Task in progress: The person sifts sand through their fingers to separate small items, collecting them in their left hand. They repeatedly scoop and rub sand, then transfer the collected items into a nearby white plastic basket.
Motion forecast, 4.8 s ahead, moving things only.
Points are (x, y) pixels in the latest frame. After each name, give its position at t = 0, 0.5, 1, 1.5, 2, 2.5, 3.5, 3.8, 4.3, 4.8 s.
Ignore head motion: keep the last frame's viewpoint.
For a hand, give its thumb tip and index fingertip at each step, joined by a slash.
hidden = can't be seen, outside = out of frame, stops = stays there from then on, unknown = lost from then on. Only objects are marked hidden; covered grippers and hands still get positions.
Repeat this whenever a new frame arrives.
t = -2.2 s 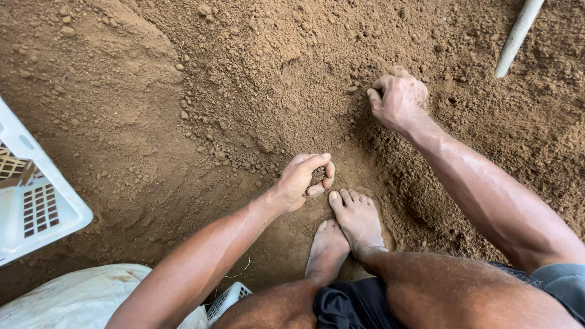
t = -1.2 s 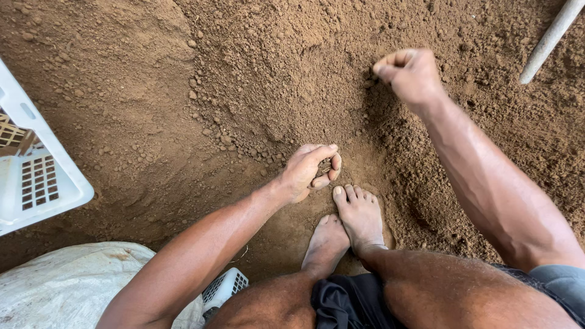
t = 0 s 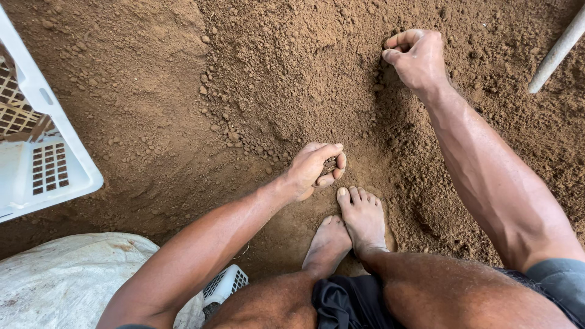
right hand: (391, 55)/(388, 46) (387, 47)/(385, 45) (368, 106)/(364, 106) (358, 111)/(357, 112) (350, 166)/(357, 161) (380, 158)/(423, 139) (457, 25)/(448, 25) (443, 36)/(425, 34) (390, 62)/(376, 70) (349, 71)/(351, 69)

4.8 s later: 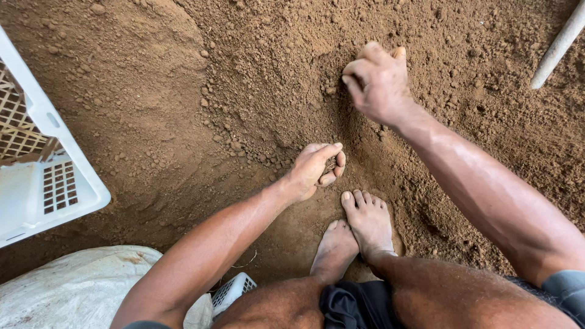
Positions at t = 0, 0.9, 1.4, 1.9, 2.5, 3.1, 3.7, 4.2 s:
bunch of small brown bits: (330, 164) (331, 163) (328, 160) (326, 158) (328, 157) (341, 149) (320, 165) (325, 159)
left hand: (338, 145)/(341, 161) (339, 144)/(342, 161) (335, 140)/(339, 158) (333, 138)/(338, 157) (335, 138)/(340, 154) (333, 119)/(354, 139) (321, 141)/(331, 160) (325, 131)/(338, 153)
right hand: (346, 76)/(348, 74) (359, 121)/(357, 123) (378, 12)/(374, 13) (358, 3)/(356, 10) (346, 16)/(348, 18) (351, 140)/(350, 138) (297, 25)/(291, 19) (350, 80)/(345, 78)

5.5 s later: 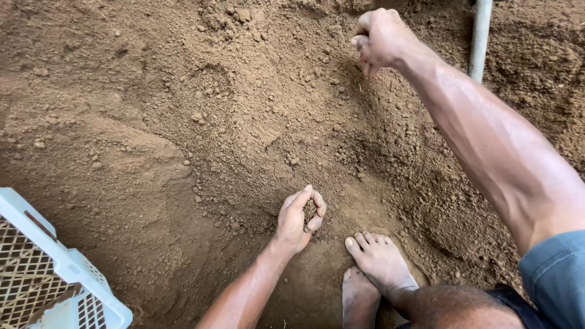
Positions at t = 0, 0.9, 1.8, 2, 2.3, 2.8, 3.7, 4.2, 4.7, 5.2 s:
bunch of small brown bits: (310, 210) (319, 206) (318, 207) (319, 207) (319, 205) (338, 191) (322, 214) (334, 215) stops
left hand: (308, 187)/(317, 202) (319, 183)/(329, 200) (317, 183)/(329, 200) (319, 183)/(329, 201) (317, 181)/(329, 199) (325, 176)/(346, 181) (326, 194)/(334, 210) (338, 196)/(345, 213) stops
right hand: (359, 36)/(357, 49) (396, 84)/(404, 93) (373, 97)/(370, 99) (368, 90)/(364, 89) (366, 88)/(365, 91) (348, 195)/(334, 193) (339, 120)/(314, 109) (362, 260)/(353, 241) (358, 259)/(351, 242) (356, 264)/(349, 245)

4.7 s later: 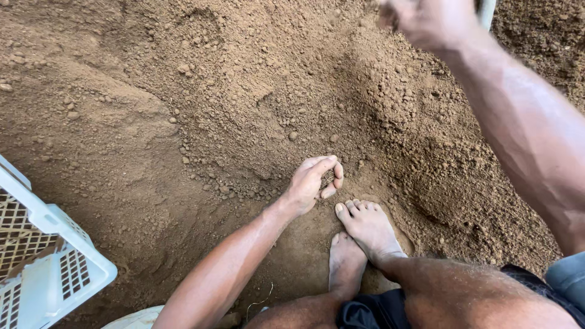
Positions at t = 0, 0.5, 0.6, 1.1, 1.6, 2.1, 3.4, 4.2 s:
bunch of small brown bits: (327, 177) (328, 179) (327, 178) (326, 178) (324, 178) (327, 172) (317, 173) (318, 170)
left hand: (333, 159)/(339, 177) (334, 160)/(340, 177) (332, 158)/(339, 177) (331, 159)/(338, 176) (326, 159)/(335, 174) (325, 150)/(340, 161) (318, 151)/(327, 167) (319, 148)/(327, 165)
right hand: (349, 223)/(343, 207) (348, 227)/(341, 209) (348, 228)/(342, 209) (347, 197)/(344, 182) (343, 136)/(343, 135) (350, 159)/(344, 156) (385, 105)/(410, 104) (349, 223)/(343, 207)

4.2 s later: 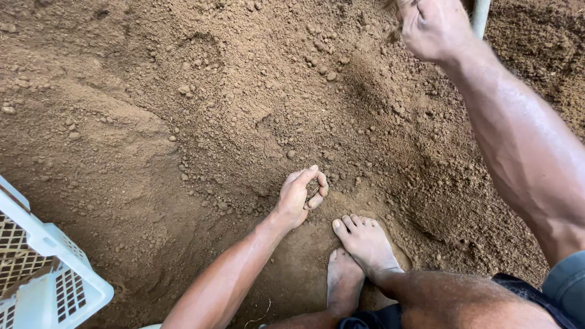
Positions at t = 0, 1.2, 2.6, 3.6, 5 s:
bunch of small brown bits: (313, 188) (315, 181) (315, 184) (314, 186) (334, 186)
left hand: (314, 167)/(322, 183) (313, 160)/(326, 174) (314, 162)/(327, 179) (314, 163)/(325, 181) (336, 162)/(347, 180)
right hand: (345, 240)/(339, 224) (375, 80)/(379, 82) (333, 78)/(334, 63) (363, 50)/(369, 65) (424, 39)/(416, 47)

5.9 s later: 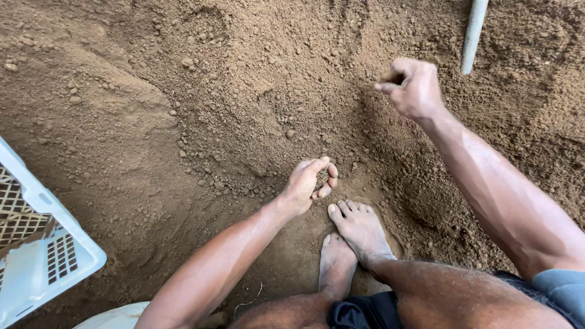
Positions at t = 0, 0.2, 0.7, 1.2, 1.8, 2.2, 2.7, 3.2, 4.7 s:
bunch of small brown bits: (322, 179) (320, 179) (314, 178) (307, 178) (311, 176) (312, 177) (315, 177) (318, 177) (322, 170)
left hand: (326, 159)/(334, 174) (324, 158)/(331, 174) (316, 158)/(325, 174) (308, 159)/(317, 174) (314, 157)/(322, 173) (314, 157)/(323, 173) (318, 157)/(326, 173) (321, 158)/(328, 173) (324, 148)/(332, 164)
right hand: (380, 84)/(387, 91) (382, 95)/(388, 102) (359, 171)/(351, 161) (333, 187)/(318, 175) (343, 226)/(338, 211) (373, 152)/(366, 144) (370, 155)/(370, 149) (370, 133)/(366, 132) (396, 77)/(396, 75)

